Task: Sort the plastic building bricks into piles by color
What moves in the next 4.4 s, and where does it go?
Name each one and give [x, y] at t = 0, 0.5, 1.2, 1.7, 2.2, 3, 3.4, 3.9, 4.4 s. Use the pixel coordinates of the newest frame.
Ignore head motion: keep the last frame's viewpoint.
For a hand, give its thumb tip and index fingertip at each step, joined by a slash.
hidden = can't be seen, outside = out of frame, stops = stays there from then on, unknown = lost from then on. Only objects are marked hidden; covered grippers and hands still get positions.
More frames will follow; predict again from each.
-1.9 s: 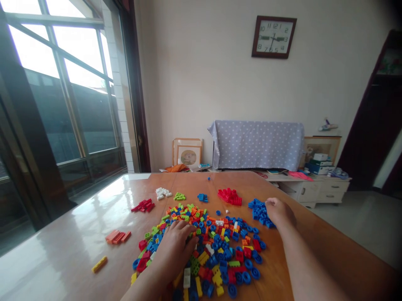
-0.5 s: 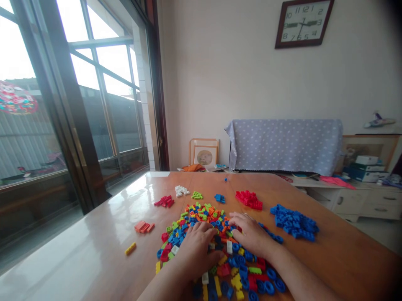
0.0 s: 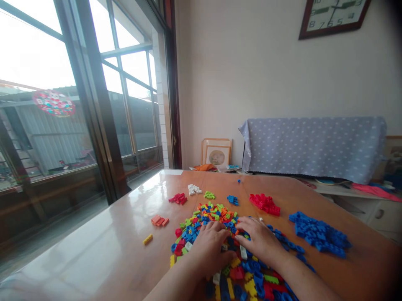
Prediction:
pile of mixed-color bricks: [231, 251] [231, 251] [231, 251] [231, 251] [231, 251] [231, 251] [231, 251] [230, 262] [236, 251]
orange brick: hidden hidden [205, 223] [170, 211] hidden hidden hidden hidden hidden
left hand: [236, 260]/[235, 240] [235, 251]/[235, 234] [213, 218]/[216, 217] [175, 209]/[177, 207] [159, 219]/[160, 216] [194, 227]/[193, 221] [205, 222]/[202, 218] [196, 226]/[192, 217] outside/[205, 238]
right hand: [238, 236]/[236, 232] [241, 229]/[242, 233] [238, 234]/[234, 232] [246, 226]/[241, 229] [248, 224]/[244, 228] [253, 221]/[252, 228] [251, 222]/[251, 230] [237, 244]/[234, 236] outside/[225, 251]

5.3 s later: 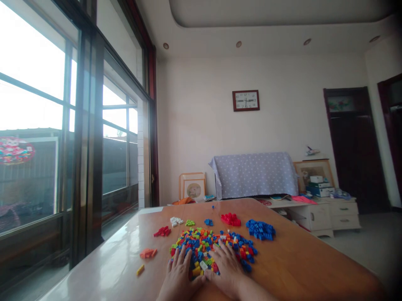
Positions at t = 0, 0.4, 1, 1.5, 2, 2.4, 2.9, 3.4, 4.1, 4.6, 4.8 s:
red brick: hidden hidden hidden hidden hidden hidden hidden [231, 232] [236, 216] [235, 218] hidden
left hand: [204, 277]/[191, 251] [203, 278]/[191, 252] [204, 277]/[192, 252] [203, 280]/[192, 251] [202, 279]/[191, 251] [201, 281]/[192, 253] [202, 281]/[193, 255] [196, 247]/[189, 235] [187, 232]/[186, 231] stops

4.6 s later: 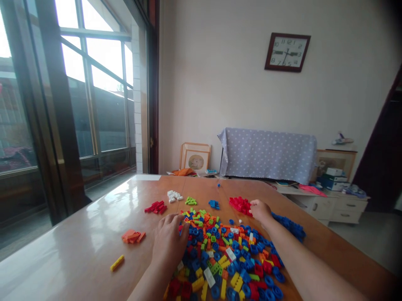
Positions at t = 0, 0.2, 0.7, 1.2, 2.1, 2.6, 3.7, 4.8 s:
small blue brick: hidden hidden hidden [234, 230] [256, 218] [278, 211] hidden hidden
left hand: [186, 222]/[185, 219] [186, 224]/[186, 220] [195, 235]/[195, 231] stops
right hand: [250, 208]/[247, 206] [245, 206]/[242, 204] [232, 225]/[229, 226] [236, 244]/[240, 243] [259, 215]/[253, 215] [278, 210]/[276, 209] [263, 218]/[261, 220] [255, 223]/[254, 223]

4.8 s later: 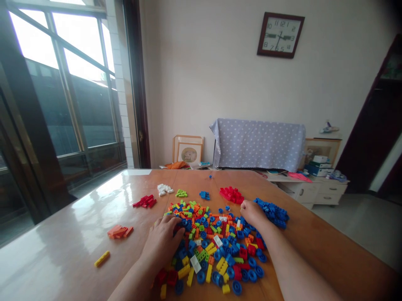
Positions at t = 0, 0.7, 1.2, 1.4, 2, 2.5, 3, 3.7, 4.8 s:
small lime green brick: [242, 208] [228, 209] [204, 217] [195, 228] [191, 230] [196, 221] [189, 197] [184, 197] hidden
left hand: [182, 227]/[183, 221] [182, 229]/[183, 224] [186, 229]/[190, 222] [192, 235]/[194, 228] [189, 238]/[193, 233] [177, 225]/[179, 217] [160, 216]/[158, 211] [159, 214]/[159, 212] [162, 210]/[160, 211]
right hand: [243, 211]/[242, 211] [229, 209]/[229, 208] [206, 223]/[206, 223] [196, 228]/[198, 228] [191, 231]/[193, 231] [197, 224]/[197, 225] [191, 200]/[191, 199] [189, 192]/[188, 193] unknown

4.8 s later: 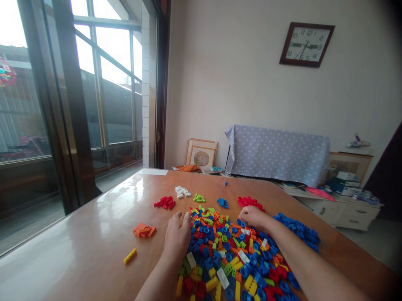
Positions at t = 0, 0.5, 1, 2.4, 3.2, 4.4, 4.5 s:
small blue brick: [241, 222] [240, 217] [275, 207] hidden hidden hidden hidden

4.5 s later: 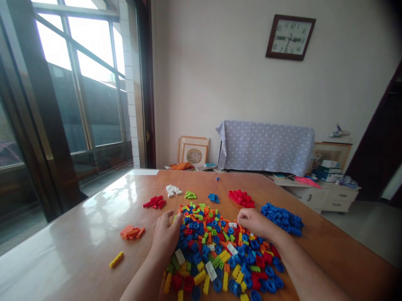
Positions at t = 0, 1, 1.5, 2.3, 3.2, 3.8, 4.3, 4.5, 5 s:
white rectangular brick: [232, 224] [226, 219] [209, 234] hidden [178, 196] hidden hidden hidden hidden
left hand: [181, 212]/[174, 212] [189, 218]/[188, 213] [215, 245]/[214, 230] [183, 193]/[176, 188] [173, 196]/[175, 196] [176, 200]/[178, 200] [198, 214]/[195, 217] [211, 226]/[212, 227] [237, 254]/[243, 249]
right hand: [239, 222]/[240, 225] [228, 218]/[229, 221] [210, 231]/[211, 236] [240, 215]/[236, 222] [244, 210]/[240, 217] [246, 209]/[241, 216] [246, 209]/[245, 218] [245, 211]/[244, 220] [244, 212]/[242, 220]

